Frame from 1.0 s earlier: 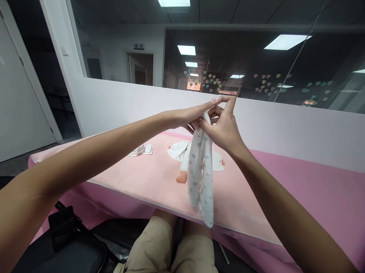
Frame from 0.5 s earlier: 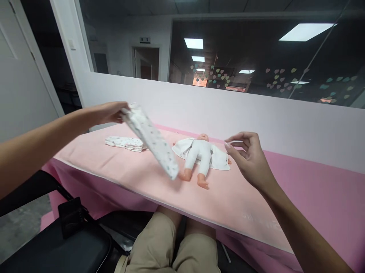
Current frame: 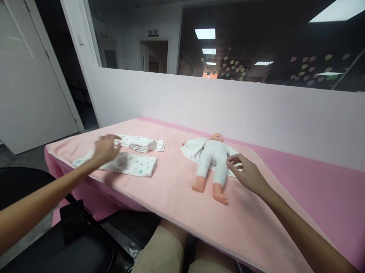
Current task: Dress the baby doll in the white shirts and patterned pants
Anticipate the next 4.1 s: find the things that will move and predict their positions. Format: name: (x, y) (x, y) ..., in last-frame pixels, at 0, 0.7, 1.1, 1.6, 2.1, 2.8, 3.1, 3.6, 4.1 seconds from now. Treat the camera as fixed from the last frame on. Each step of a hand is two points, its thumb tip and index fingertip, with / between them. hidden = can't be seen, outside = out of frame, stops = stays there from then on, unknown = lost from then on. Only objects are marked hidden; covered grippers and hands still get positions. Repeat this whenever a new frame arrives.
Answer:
baby doll: (213, 158) (212, 162) (211, 161) (220, 157) (217, 158) (217, 166) (216, 165) (212, 160) (214, 158)
green-patterned white baby shirt: (195, 150) (228, 155) (230, 155) (206, 158) (203, 156) (198, 155) (231, 171) (229, 170) (234, 164)
left hand: (126, 142)/(124, 141) (198, 146)/(197, 142) (198, 146)/(195, 141) (194, 144)/(193, 145) (192, 141)/(192, 136) (232, 157)/(231, 151) (229, 153)/(228, 148) (223, 146)/(222, 141) (218, 143)/(218, 141)
right hand: (227, 161)/(228, 161) (203, 147)/(203, 144) (202, 147)/(203, 141) (214, 142)/(217, 135) (213, 140)/(211, 139) (233, 158)/(233, 154) (239, 159)/(238, 156) (240, 162)/(237, 159) (245, 156)/(242, 152)

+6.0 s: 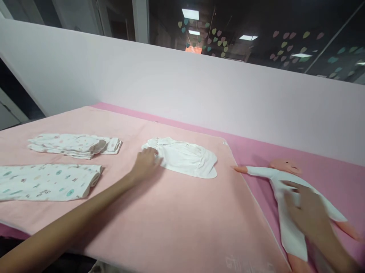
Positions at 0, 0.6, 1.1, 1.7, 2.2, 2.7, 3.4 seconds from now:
green-patterned white baby shirt: (182, 159) (178, 156) (162, 227) (166, 218) (170, 210) (169, 211) (162, 221)
left hand: (162, 158)/(159, 155) (150, 147)/(147, 151) (118, 224)/(127, 212) (151, 189)/(153, 172) (144, 175)/(142, 168) (160, 183)/(160, 174) (130, 203)/(133, 171)

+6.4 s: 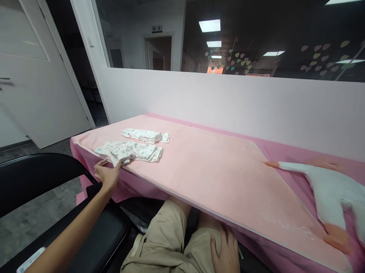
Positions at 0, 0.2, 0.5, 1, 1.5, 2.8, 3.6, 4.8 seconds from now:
pink-patterned white baby shirt: (144, 135) (144, 135) (144, 134) (150, 124) (206, 137) (207, 170) (207, 164) (213, 162)
right hand: (213, 236)/(216, 223) (213, 224)/(215, 219) (214, 207)/(211, 205) (213, 220)/(214, 219) (210, 194)/(219, 184) (220, 162)/(219, 161) (208, 156)/(211, 155) (263, 157)/(264, 159)

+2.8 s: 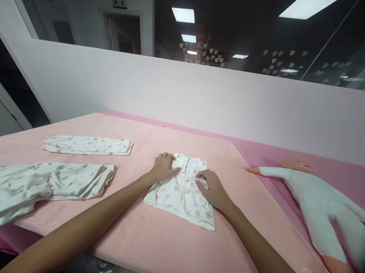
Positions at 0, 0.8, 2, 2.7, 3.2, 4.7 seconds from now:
pink-patterned white baby shirt: (182, 191) (181, 186) (190, 176) (192, 173) (191, 175) (199, 183)
right hand: (198, 180)/(197, 178) (182, 174)/(186, 171) (245, 164)/(246, 165) (213, 193)/(224, 202) (209, 200)/(216, 202) (231, 199)/(228, 182)

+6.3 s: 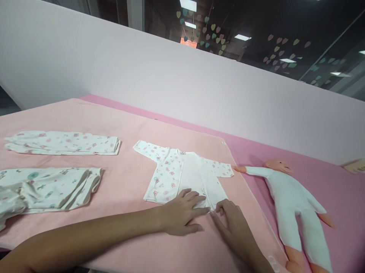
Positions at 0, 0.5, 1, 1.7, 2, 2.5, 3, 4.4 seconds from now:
pink-patterned white baby shirt: (185, 178) (185, 179) (185, 179) (187, 178) (187, 179) (187, 180) (189, 181) (179, 182)
left hand: (203, 230)/(212, 209) (202, 223)/(210, 209) (206, 222)/(210, 205) (207, 212)/(210, 196) (207, 218)/(213, 194) (187, 171)/(181, 165) (185, 162)/(181, 159) (146, 171)/(135, 173)
right hand: (215, 210)/(218, 212) (216, 207)/(217, 215) (215, 209)/(219, 217) (214, 210)/(214, 214) (215, 223)/(212, 203) (202, 212)/(200, 209) (168, 186)/(178, 192) (171, 150)/(170, 148)

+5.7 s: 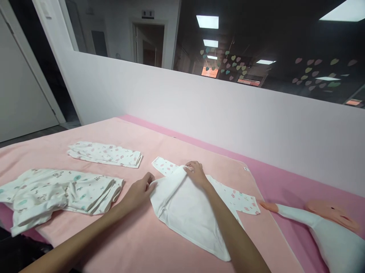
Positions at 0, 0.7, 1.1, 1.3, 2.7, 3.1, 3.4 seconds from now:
baby doll: (342, 244) (342, 244) (342, 244) (342, 244) (338, 238) (338, 237) (254, 223)
left hand: (155, 183)/(154, 186) (163, 220)/(172, 201) (169, 183)/(171, 171) (166, 172)/(167, 164) (297, 232)/(293, 213) (284, 211)/(283, 204) (211, 179)/(207, 172)
right hand: (186, 167)/(185, 167) (180, 171)/(183, 162) (172, 173)/(178, 163) (172, 174)/(177, 163) unknown

